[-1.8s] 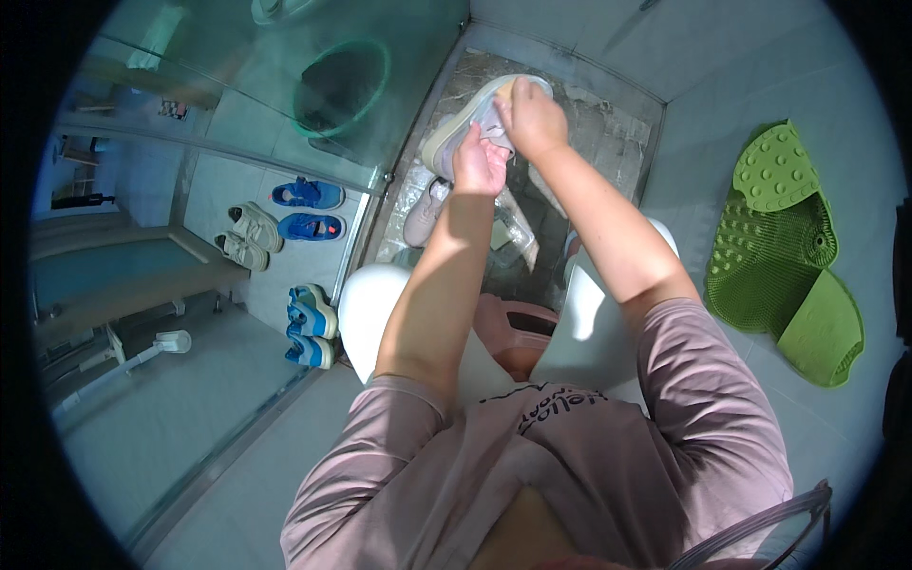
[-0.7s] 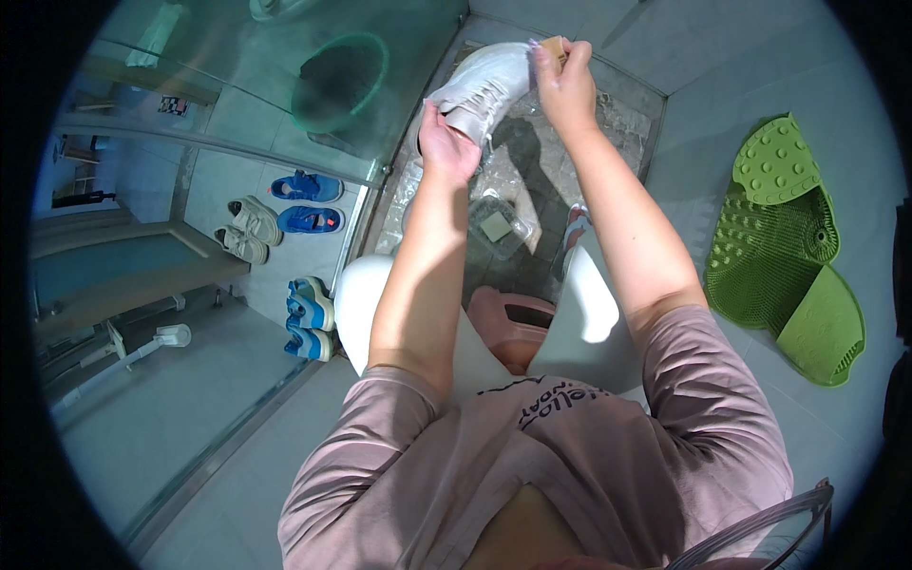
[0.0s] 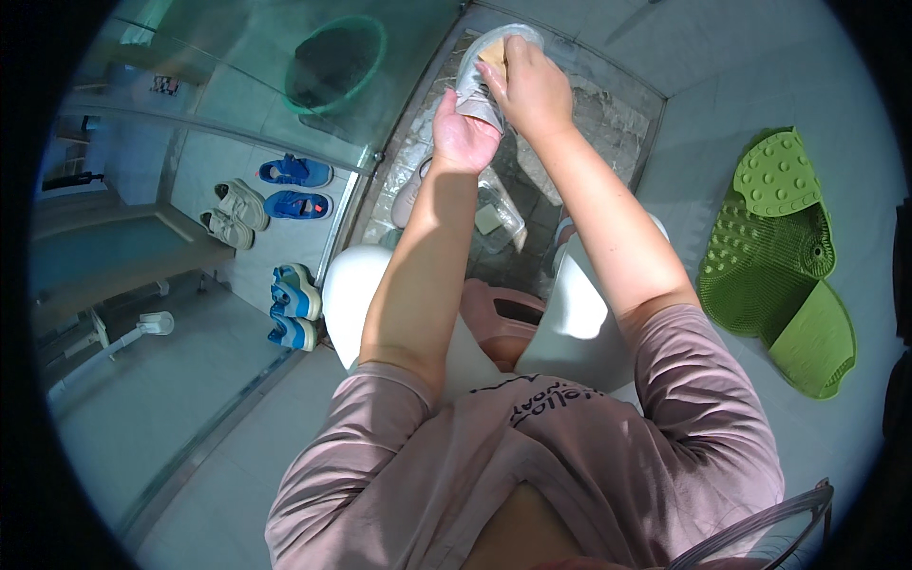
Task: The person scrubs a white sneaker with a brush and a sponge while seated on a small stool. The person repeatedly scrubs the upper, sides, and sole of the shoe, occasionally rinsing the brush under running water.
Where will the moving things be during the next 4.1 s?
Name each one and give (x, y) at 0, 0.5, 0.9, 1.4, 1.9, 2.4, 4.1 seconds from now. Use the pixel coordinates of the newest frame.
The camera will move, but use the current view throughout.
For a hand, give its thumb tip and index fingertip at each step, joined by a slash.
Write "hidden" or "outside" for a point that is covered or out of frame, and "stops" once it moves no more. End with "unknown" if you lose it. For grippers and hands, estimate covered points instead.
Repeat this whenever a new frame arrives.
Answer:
white and lavender sneaker: (477, 77) (479, 81) (464, 88) (443, 115) (464, 54) (477, 98) (412, 159)
wooden brush with purple bristles: (493, 56) (461, 102) (464, 110) (494, 110) (522, 91) (581, 52) (459, 121)
left hand: (448, 87)/(485, 66) (441, 98)/(475, 81) (449, 104)/(482, 92) (465, 96)/(483, 99) (477, 47)/(505, 43) (412, 85)/(469, 83) (424, 101)/(468, 86)
right hand: (482, 67)/(513, 49) (455, 112)/(474, 86) (453, 107)/(476, 99) (479, 73)/(503, 79) (509, 65)/(526, 78) (566, 45)/(586, 49) (443, 96)/(465, 93)

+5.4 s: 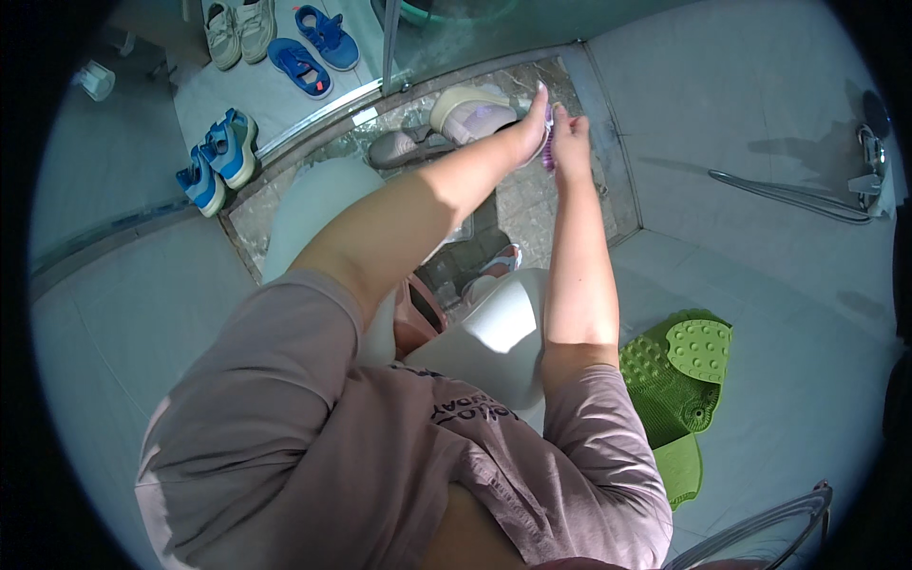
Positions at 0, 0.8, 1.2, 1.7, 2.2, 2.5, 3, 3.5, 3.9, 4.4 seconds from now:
white and lavender sneaker: (479, 114) (476, 120) (528, 122) (543, 110) (534, 116) (546, 118) (540, 133) (538, 133) (543, 139) (508, 121)
wooden brush with purple bristles: (551, 138) (559, 138) (555, 126) (535, 114) (514, 117) (535, 116) (513, 112) (519, 113) (526, 118) (547, 126)
left hand: (536, 86)/(577, 123) (508, 67)/(552, 105) (499, 70)/(540, 102) (494, 73)/(531, 92) (492, 77)/(524, 99) (505, 82)/(537, 107) (506, 82)/(530, 111) (494, 73)/(519, 107) (509, 84)/(509, 102) (497, 70)/(535, 108)
right hand: (562, 107)/(564, 123) (568, 112)/(572, 127) (538, 117)/(557, 127) (536, 115)/(554, 125) (519, 121)/(540, 124) (525, 119)/(546, 122) (513, 119)/(529, 123) (526, 117)/(542, 122) (517, 115)/(534, 124) (563, 115)/(569, 128)

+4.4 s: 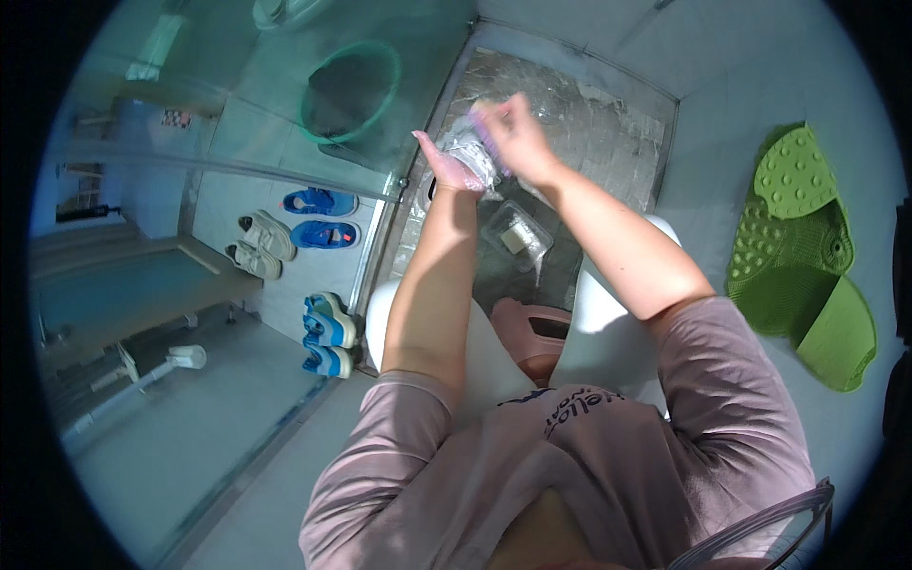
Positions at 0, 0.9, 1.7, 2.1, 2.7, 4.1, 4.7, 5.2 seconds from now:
white and lavender sneaker: (467, 148) (485, 188) (498, 197) (486, 196) (472, 175) (501, 117) (505, 152) (444, 143)
wooden brush with purple bristles: (487, 128) (601, 80) (518, 116) (446, 125) (509, 160) (580, 40) (490, 98) (504, 115)
left hand: (415, 130)/(477, 117) (503, 209)/(491, 201) (506, 219)/(493, 215) (517, 212)/(515, 180) (491, 192)/(464, 159) (450, 110)/(481, 95) (459, 121)/(486, 107) (409, 149)/(444, 125)
right hand: (484, 110)/(506, 109) (596, 42)/(601, 60) (492, 124)/(517, 100) (432, 143)/(466, 120) (499, 175)/(528, 151) (561, 46)/(581, 40) (476, 115)/(502, 90) (490, 116)/(508, 111)

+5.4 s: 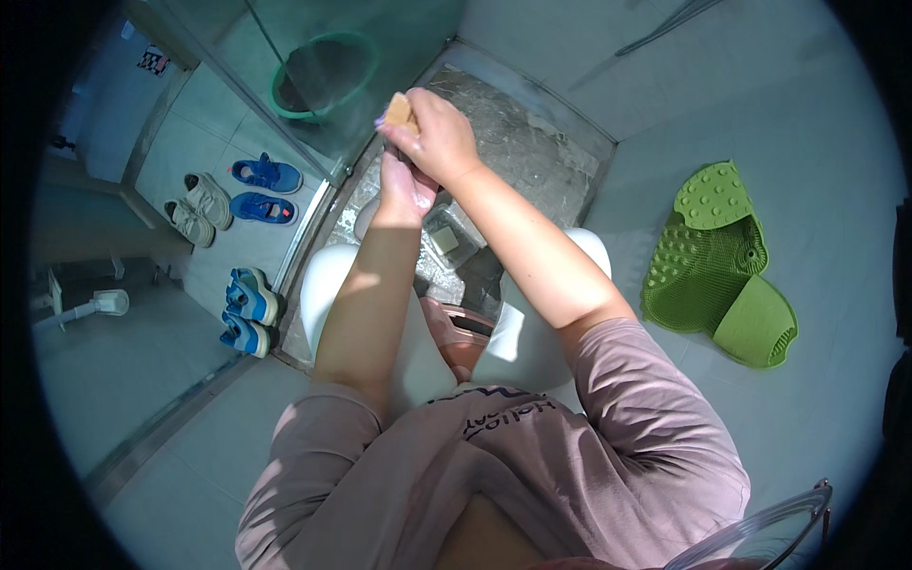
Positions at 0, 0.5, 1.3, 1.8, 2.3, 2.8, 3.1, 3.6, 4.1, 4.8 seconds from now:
white and lavender sneaker: (405, 154) (427, 138) (406, 117) (422, 122) (419, 122) (403, 122) (410, 142) (408, 124) (428, 143) (427, 137)
wooden brush with purple bristles: (398, 111) (451, 136) (448, 98) (476, 107) (470, 113) (493, 91) (425, 120) (475, 134) (464, 116) (446, 124)
left hand: (392, 131)/(420, 115) (409, 141)/(436, 133) (381, 120)/(409, 106) (388, 122)/(412, 110) (385, 121)/(410, 108) (369, 107)/(390, 98) (397, 125)/(418, 116) (364, 113)/(388, 104) (401, 122)/(422, 119) (401, 131)/(423, 123)
right hand: (393, 125)/(418, 105) (437, 153)/(464, 129) (437, 116)/(464, 116) (450, 111)/(477, 115) (453, 122)/(479, 124) (478, 105)/(505, 93) (420, 143)/(438, 100) (465, 141)/(485, 121) (457, 125)/(478, 109) (429, 142)/(455, 124)

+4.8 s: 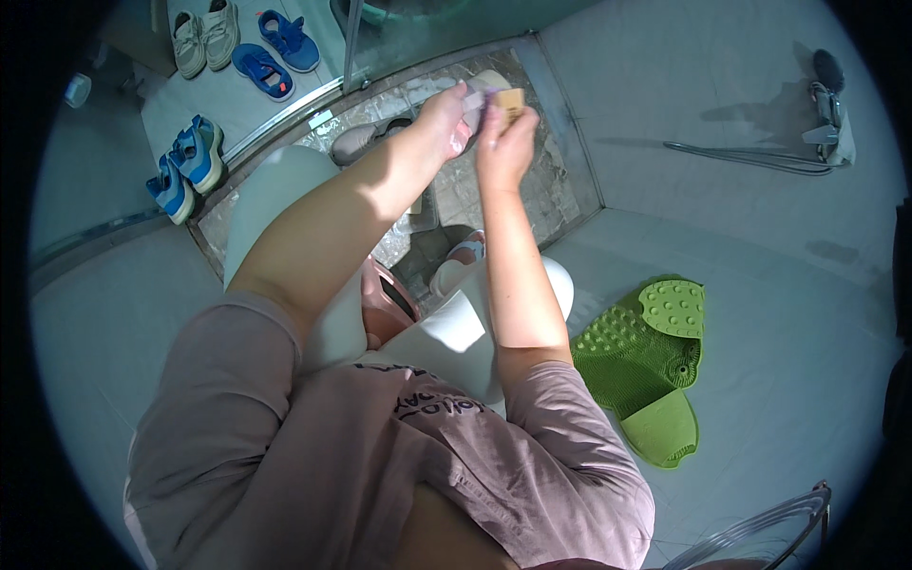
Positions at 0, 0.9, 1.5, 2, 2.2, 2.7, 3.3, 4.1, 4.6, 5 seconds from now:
white and lavender sneaker: (477, 103) (493, 101) (494, 93) (496, 99) (493, 97) (466, 100) (479, 91) (478, 98) (470, 97) (479, 112)
wooden brush with purple bristles: (507, 104) (532, 107) (518, 104) (534, 105) (495, 116) (509, 87) (536, 97) (511, 101) (493, 95) (519, 100)
left hand: (458, 82)/(482, 88) (465, 76)/(490, 84) (474, 83)/(499, 92) (474, 79)/(500, 86) (468, 78)/(493, 90) (461, 79)/(489, 87) (461, 69)/(484, 78) (474, 87)/(487, 98) (472, 90)/(487, 100) (476, 99)/(488, 106)
right hand: (482, 109)/(514, 109) (497, 111)/(526, 112) (498, 108)/(525, 114) (500, 104)/(525, 112) (491, 118)/(514, 121) (488, 90)/(516, 99) (514, 99)/(533, 112) (486, 108)/(515, 114) (493, 101)/(516, 114) (497, 100)/(522, 115)

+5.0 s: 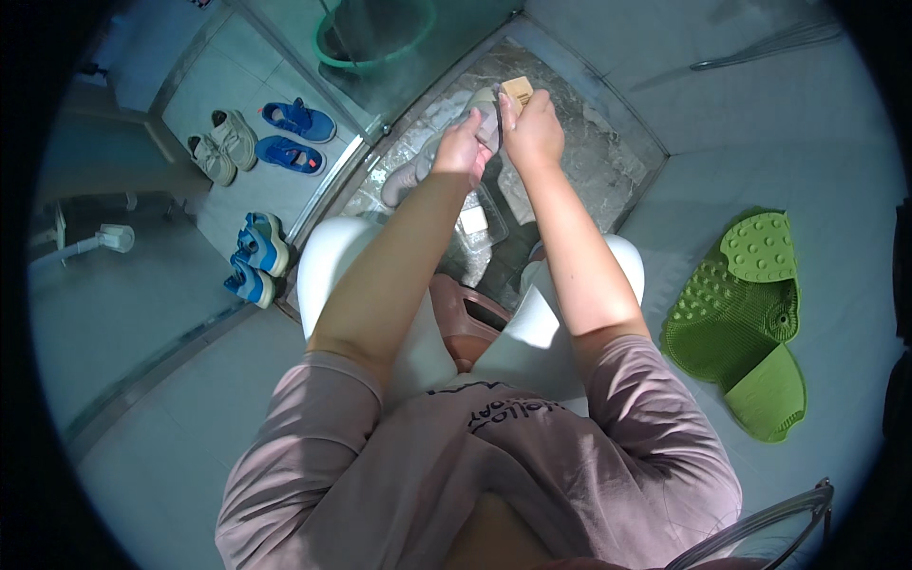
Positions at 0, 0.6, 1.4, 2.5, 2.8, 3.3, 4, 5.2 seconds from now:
white and lavender sneaker: (484, 120) (475, 120) (493, 114) (451, 115) (468, 80) (449, 77) (459, 81) (477, 83)
wooden brush with purple bristles: (514, 93) (495, 99) (577, 90) (595, 88) (569, 94) (532, 118) (508, 105) (447, 72)
left hand: (475, 109)/(492, 109) (478, 109)/(495, 109) (472, 102)/(489, 105) (466, 102)/(483, 104) (511, 124)/(498, 130) (502, 134)/(495, 128) (483, 116)/(500, 100) (428, 74)/(462, 55)
right hand: (493, 102)/(526, 104) (485, 109)/(519, 106) (566, 85)/(583, 101) (623, 73)/(594, 78) (586, 68)/(568, 83) (508, 120)/(534, 102) (507, 114)/(525, 91) (422, 81)/(467, 59)

